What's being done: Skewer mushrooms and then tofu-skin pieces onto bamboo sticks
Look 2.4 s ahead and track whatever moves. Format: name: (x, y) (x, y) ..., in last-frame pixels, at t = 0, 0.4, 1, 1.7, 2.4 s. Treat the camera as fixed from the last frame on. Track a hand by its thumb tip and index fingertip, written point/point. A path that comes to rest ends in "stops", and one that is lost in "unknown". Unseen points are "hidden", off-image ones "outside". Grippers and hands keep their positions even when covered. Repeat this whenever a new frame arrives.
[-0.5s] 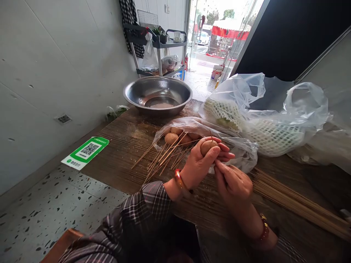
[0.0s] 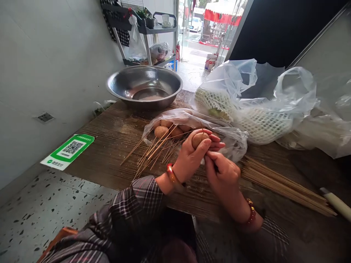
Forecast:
brown mushroom: (199, 140) (199, 138) (200, 131) (200, 135) (201, 140)
left hand: (213, 140)/(211, 135) (210, 137)/(210, 133) (201, 122)/(205, 124) unknown
right hand: (207, 156)/(202, 156) (205, 155)/(200, 155) (202, 151)/(200, 157) (202, 150)/(202, 154) (203, 155)/(200, 157)

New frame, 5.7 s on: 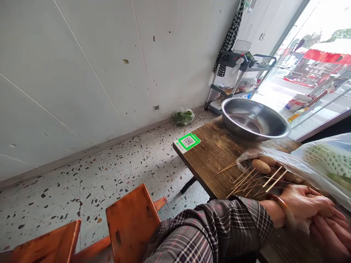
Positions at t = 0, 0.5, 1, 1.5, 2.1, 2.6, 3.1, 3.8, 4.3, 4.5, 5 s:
brown mushroom: hidden outside outside outside outside (333, 201) (342, 203) outside (350, 208) outside outside
brown mushroom: (324, 196) (324, 196) (322, 193) (318, 183) (313, 170) (309, 173) (307, 174) (317, 176) (321, 180) (320, 181) (327, 185)
pair of bamboo skewers: hidden outside outside outside outside (336, 191) (345, 192) hidden hidden hidden hidden

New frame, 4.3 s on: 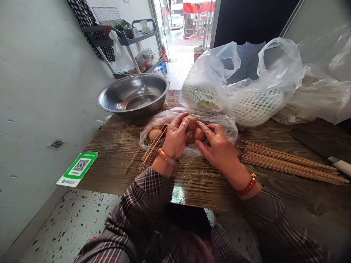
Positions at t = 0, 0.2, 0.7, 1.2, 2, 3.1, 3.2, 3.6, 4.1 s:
brown mushroom: (200, 134) (200, 134) (205, 135) (210, 134) (212, 134) (212, 135) (212, 136) (210, 136) (205, 135)
brown mushroom: (190, 123) (191, 123) (193, 124) (197, 126) (199, 126) (195, 126) (195, 126) (197, 127) (190, 125)
left hand: (190, 118)/(190, 114) (192, 119)/(191, 114) (196, 121)/(193, 115) (196, 122)/(196, 117) (197, 122)/(197, 117) (196, 122)/(194, 118) (197, 122)/(194, 118) (199, 124)/(197, 120) (192, 118)/(192, 116)
right hand: (198, 141)/(198, 122) (200, 141)/(196, 122) (202, 137)/(202, 126) (205, 135)/(205, 125) (208, 132)/(206, 129) (209, 133)/(208, 132) (208, 134)/(207, 133) (206, 133)/(206, 132) (197, 137)/(199, 128)

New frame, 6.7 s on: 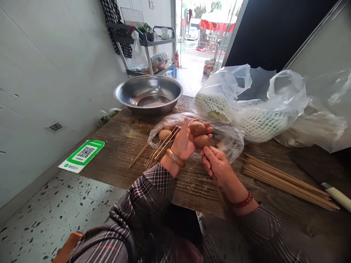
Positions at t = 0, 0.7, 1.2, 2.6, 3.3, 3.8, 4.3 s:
brown mushroom: (202, 141) (196, 136) (200, 140) (200, 140) (206, 135) (196, 133) (226, 147)
brown mushroom: (197, 129) (190, 123) (194, 128) (196, 129) (203, 122) (192, 122) (223, 132)
pair of bamboo skewers: (214, 178) (204, 159) (207, 167) (210, 172) (212, 171) (204, 151) (239, 160)
left hand: (192, 114)/(202, 121) (198, 120)/(197, 119) (199, 120)/(201, 122) (191, 121)/(200, 121) (188, 115)/(203, 120) (196, 120)/(200, 122) (222, 160)/(218, 165)
right hand: (204, 145)/(200, 155) (201, 148)/(196, 153) (204, 148)/(199, 155) (200, 147)/(198, 155) (204, 144)/(201, 150) (200, 152)/(200, 146) (239, 168)/(234, 160)

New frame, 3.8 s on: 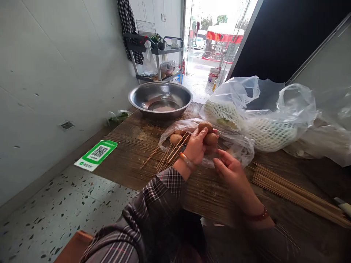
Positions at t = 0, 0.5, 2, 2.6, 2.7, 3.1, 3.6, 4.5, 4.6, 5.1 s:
brown mushroom: (211, 140) (242, 154) hidden hidden hidden (232, 146) (226, 151) stops
brown mushroom: (205, 129) (235, 140) hidden hidden hidden hidden hidden hidden hidden hidden
pair of bamboo skewers: (216, 157) (251, 169) hidden hidden hidden hidden hidden hidden hidden hidden
pair of bamboo skewers: hidden hidden hidden hidden hidden hidden hidden (258, 163) (260, 163) (260, 156)
left hand: (210, 127)/(212, 129) (238, 167)/(232, 172) (220, 142)/(225, 143) (209, 147)/(210, 148) (208, 146)/(209, 148) (209, 147)/(208, 150) (212, 148)/(215, 144) (226, 146)/(224, 139) (225, 145)/(223, 139) (225, 143)/(221, 137)
right hand: (212, 158)/(211, 152) (252, 176)/(245, 168) (219, 153)/(215, 155) (229, 156)/(231, 150) (230, 155)/(231, 149) (234, 147)/(230, 142) (233, 150)/(229, 145) (260, 164)/(257, 162) (259, 164)/(258, 163) (259, 156)/(257, 155)

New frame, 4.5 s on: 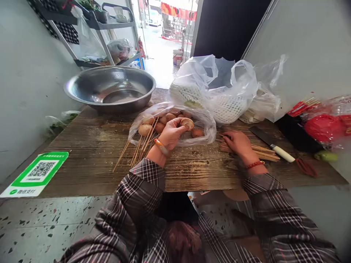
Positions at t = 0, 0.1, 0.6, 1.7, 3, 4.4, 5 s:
pair of bamboo skewers: (224, 136) (225, 135) (224, 129) (218, 128) (207, 147) (211, 156) (210, 155)
left hand: (193, 127)/(191, 121) (192, 127)/(190, 122) (191, 125)/(188, 121) (191, 126)/(189, 121) (188, 121)/(185, 113) (193, 123)/(190, 115) (187, 116)/(188, 113)
right hand: (224, 136)/(223, 135) (224, 136)/(223, 136) (222, 130)/(221, 130) (221, 131)/(217, 128) (195, 129)/(189, 128) (194, 131)/(188, 134) (194, 130)/(190, 137)

